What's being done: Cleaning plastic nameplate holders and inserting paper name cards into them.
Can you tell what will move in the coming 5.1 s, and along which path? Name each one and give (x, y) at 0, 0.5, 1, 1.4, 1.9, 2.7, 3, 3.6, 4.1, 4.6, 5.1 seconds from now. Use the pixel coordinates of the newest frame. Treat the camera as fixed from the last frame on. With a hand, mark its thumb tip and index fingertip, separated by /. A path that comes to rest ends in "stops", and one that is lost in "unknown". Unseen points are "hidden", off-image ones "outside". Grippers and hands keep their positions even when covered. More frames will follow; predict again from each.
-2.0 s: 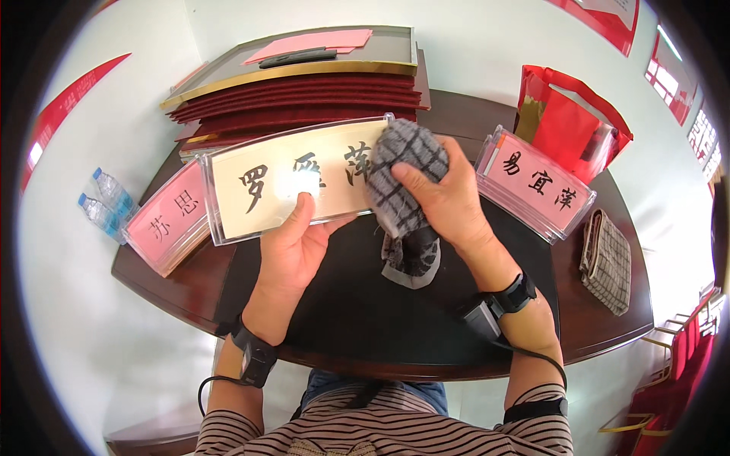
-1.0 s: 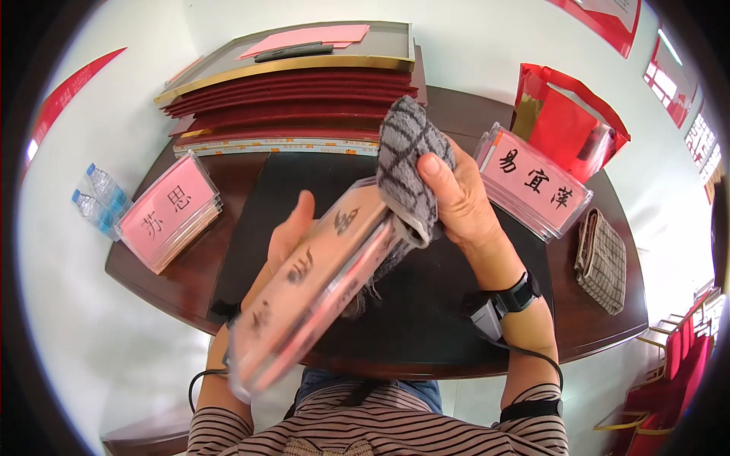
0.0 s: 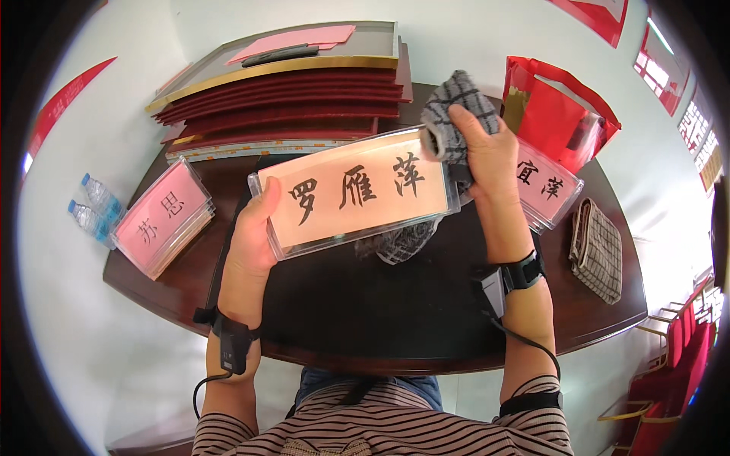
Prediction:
clear nameplate holder with beige 罗雁萍 card: (355, 192) (336, 176) (349, 193) (305, 146) (346, 202) (541, 143) (533, 164) (528, 172) stops
clear nameplate holder with pink 苏思 card: (160, 215) (160, 215) (160, 215) (160, 215) (160, 215) (160, 215) (160, 215) (160, 215) (160, 215) (149, 211) (175, 193)
dark gray checkered cloth: (452, 137) (421, 140) (378, 170) (428, 192) (420, 237) stops
left hand: (269, 176)/(308, 171) (250, 176)/(298, 160) (274, 188)/(329, 170) (199, 189)/(245, 155) (238, 190)/(283, 177) (275, 178)/(302, 183) (281, 180)/(307, 188) (289, 177)/(311, 190) (128, 221)/(100, 225) (130, 219)/(127, 213) (139, 195)/(130, 180)
right hand: (452, 108)/(458, 108) (411, 142)/(445, 106) (372, 178)/(387, 131) (426, 162)/(444, 135) (418, 156)/(417, 136) (578, 158)/(583, 146) (566, 174)/(573, 164) (580, 156)/(582, 145) (560, 140)/(561, 128) (546, 141)/(548, 130) (503, 145)/(503, 129)

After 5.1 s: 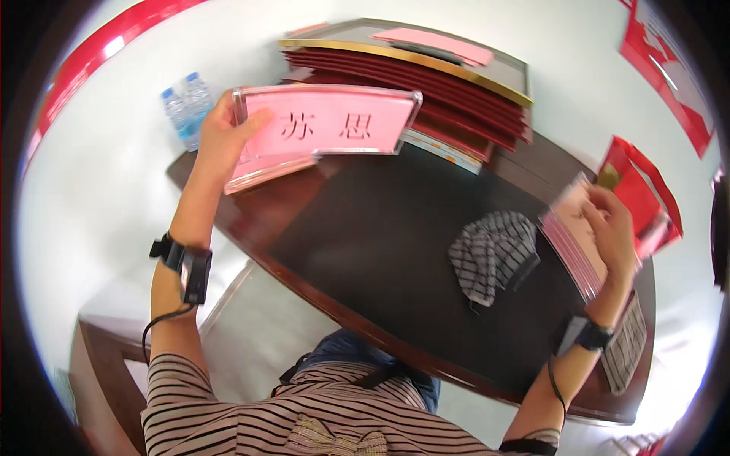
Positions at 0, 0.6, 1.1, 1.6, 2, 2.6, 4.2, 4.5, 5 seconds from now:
clear nameplate holder with pink 苏思 card: (326, 121) (413, 209) (431, 202) (456, 190) (443, 183) (447, 192) (452, 169) stops
dark gray checkered cloth: (494, 254) (494, 254) (489, 253) (521, 204) (520, 221) (456, 203) (464, 190) (515, 207) (549, 225)
left hand: (265, 110)/(259, 94) (356, 196)/(336, 182) (382, 176)/(401, 186) (415, 162)/(443, 173) (403, 154)/(427, 166) (398, 159)/(449, 171) (380, 148)/(434, 147) (377, 148)/(426, 150) (368, 140)/(410, 143)
right hand: (585, 205)/(588, 192) (539, 225)/(549, 228) (515, 255)/(520, 234) (552, 196)/(552, 184) (576, 193)/(576, 198) (461, 228)/(470, 202) (463, 231)/(450, 207) (518, 205)/(522, 186) (592, 186)/(580, 184)

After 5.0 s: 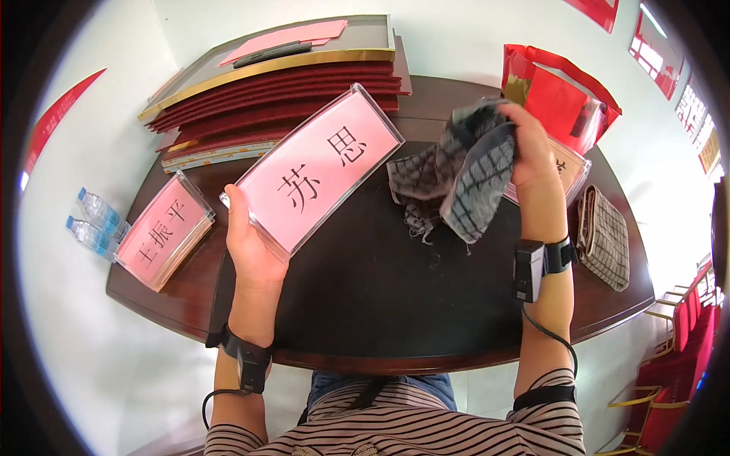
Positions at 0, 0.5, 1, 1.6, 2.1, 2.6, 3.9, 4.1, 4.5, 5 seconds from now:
clear nameplate holder with pink 苏思 card: (318, 168) (342, 189) (351, 203) (336, 190) (366, 159) (375, 160) (352, 132) (350, 131) (372, 134) (363, 132)
dark gray checkered cloth: (459, 173) (385, 189) (423, 157) (435, 184) (442, 178) (449, 175) (422, 171) (399, 195) (404, 204) (398, 207)
left hand: (228, 186)/(272, 163) (259, 194)/(310, 173) (258, 223)/(306, 189) (230, 208)/(275, 177) (311, 201)/(256, 158) (348, 214)/(327, 130) (359, 218)/(286, 145) (358, 219)/(279, 145) (338, 191)/(272, 147) (279, 160)/(318, 150)
right hand: (495, 106)/(480, 110) (349, 246)/(328, 210) (396, 148)/(422, 108) (425, 133)/(412, 129) (442, 122)/(445, 118) (452, 118)/(446, 116) (463, 105)/(431, 106) (402, 144)/(379, 138) (412, 145)/(405, 136) (401, 152)/(394, 140)

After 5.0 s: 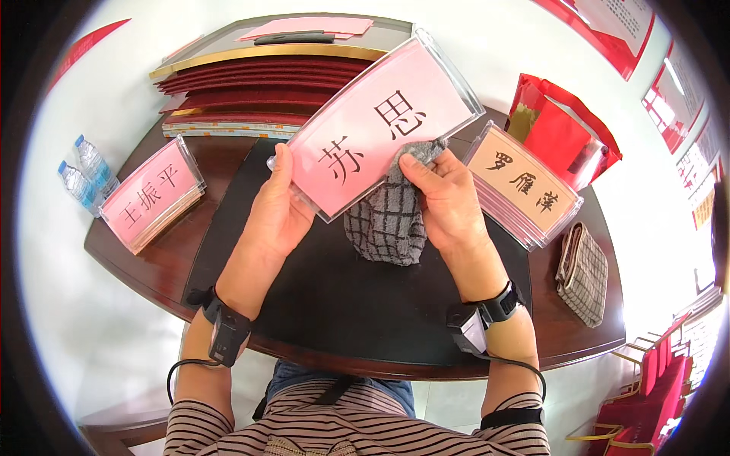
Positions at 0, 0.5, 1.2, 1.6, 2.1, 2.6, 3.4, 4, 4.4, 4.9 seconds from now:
clear nameplate holder with pink 苏思 card: (371, 131) (365, 137) (335, 134) (338, 154) (351, 176) (353, 167) (337, 165) (320, 176) (297, 158) (335, 165)
dark gray checkered cloth: (391, 210) (366, 239) (408, 184) (467, 166) (450, 204) (434, 207) (428, 218) (390, 212) (389, 210) (344, 225)
left hand: (284, 142)/(323, 140) (277, 145)/(309, 143) (268, 141)/(293, 143) (278, 145)/(304, 150) (282, 146)/(310, 149) (274, 141)/(300, 144) (259, 135)/(283, 138) (262, 138)/(340, 149) (268, 142)/(310, 137) (299, 142)/(359, 151)
right hand: (404, 157)/(399, 145) (341, 212)/(342, 198) (431, 143)/(423, 134) (484, 126)/(481, 97) (442, 146)/(452, 132) (434, 137)/(441, 120) (424, 149)/(426, 135) (371, 208)/(355, 180) (391, 176)/(393, 165) (333, 261)/(307, 222)

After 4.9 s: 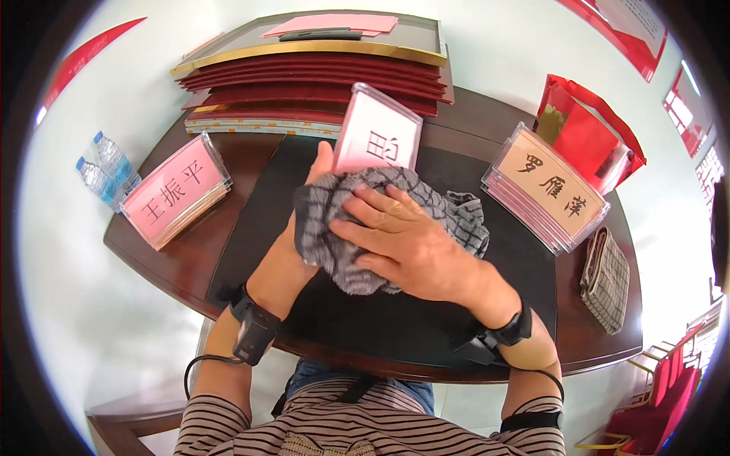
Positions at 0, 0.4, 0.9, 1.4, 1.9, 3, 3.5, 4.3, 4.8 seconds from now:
clear nameplate holder with pink 苏思 card: (367, 165) (391, 207) (393, 225) (389, 222) (377, 186) (372, 184) (382, 186) (379, 180) (323, 156)
dark gray checkered cloth: (376, 226) (422, 185) (465, 206) (462, 202) (474, 192) (459, 193) (467, 184) (440, 214) (399, 251)
left hand: (330, 141)/(391, 151) (374, 190)/(403, 184) (366, 230)/(393, 209) (363, 227)/(400, 213) (322, 186)/(377, 173) (323, 181)/(381, 165) (333, 193)/(388, 177) (335, 189)/(385, 174) (284, 156)/(336, 135)
right hand: (364, 262)/(339, 223) (407, 178)/(411, 135) (462, 164)/(456, 153) (463, 146)/(452, 148) (516, 124)/(490, 125) (498, 131)/(469, 128) (501, 126)/(468, 127) (462, 153)/(423, 162) (399, 200)/(363, 207)

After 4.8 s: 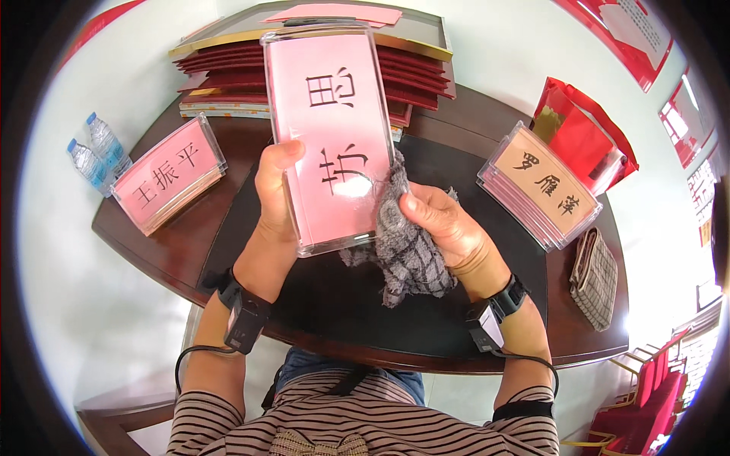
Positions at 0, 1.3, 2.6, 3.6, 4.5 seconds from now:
clear nameplate holder with pink 苏思 card: (331, 140) (394, 179) (338, 150) (372, 201) (408, 250)
dark gray checkered cloth: (404, 239) (455, 203) (435, 194) (397, 217) (470, 165)
left hand: (292, 138)/(343, 120) (363, 187)/(401, 181) (295, 134)/(362, 138) (370, 153)/(419, 180) (386, 204)/(417, 232)
right hand: (406, 188)/(367, 194) (476, 132)/(455, 133) (413, 186)/(440, 157) (375, 227)/(370, 162) (481, 137)/(469, 142)

